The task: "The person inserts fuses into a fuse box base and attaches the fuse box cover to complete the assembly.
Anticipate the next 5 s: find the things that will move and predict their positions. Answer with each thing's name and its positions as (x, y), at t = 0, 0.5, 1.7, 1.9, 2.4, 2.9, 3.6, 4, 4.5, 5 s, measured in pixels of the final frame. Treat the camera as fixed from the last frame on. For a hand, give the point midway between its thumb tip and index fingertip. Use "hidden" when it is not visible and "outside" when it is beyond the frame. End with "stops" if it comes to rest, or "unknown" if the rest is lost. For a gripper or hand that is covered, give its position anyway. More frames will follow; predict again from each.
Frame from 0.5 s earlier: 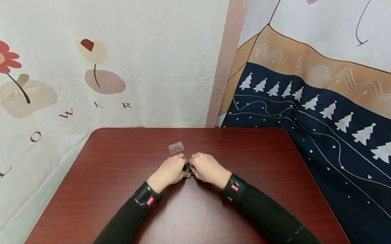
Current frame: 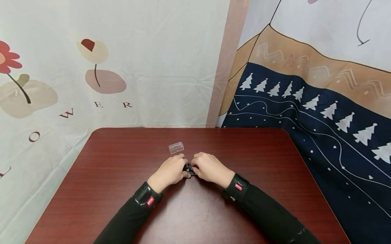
left hand: (189, 173) (189, 172) (190, 171) (190, 171) (190, 172) (190, 172) (176, 146) stops
right hand: (193, 170) (197, 164) (205, 170) stops

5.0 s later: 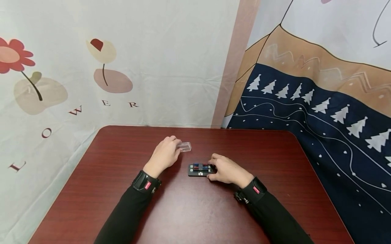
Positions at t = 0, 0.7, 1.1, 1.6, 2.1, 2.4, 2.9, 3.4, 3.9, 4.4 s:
clear plastic fuse box cover: (184, 147) (197, 158) (202, 163) (203, 166) stops
left hand: (181, 147) (195, 158) (198, 163) (199, 167) (199, 167) (199, 168) (199, 166) (198, 167) stops
right hand: (209, 172) (209, 173) (210, 174) (209, 174) (209, 173) (209, 173) (205, 165) (205, 166) stops

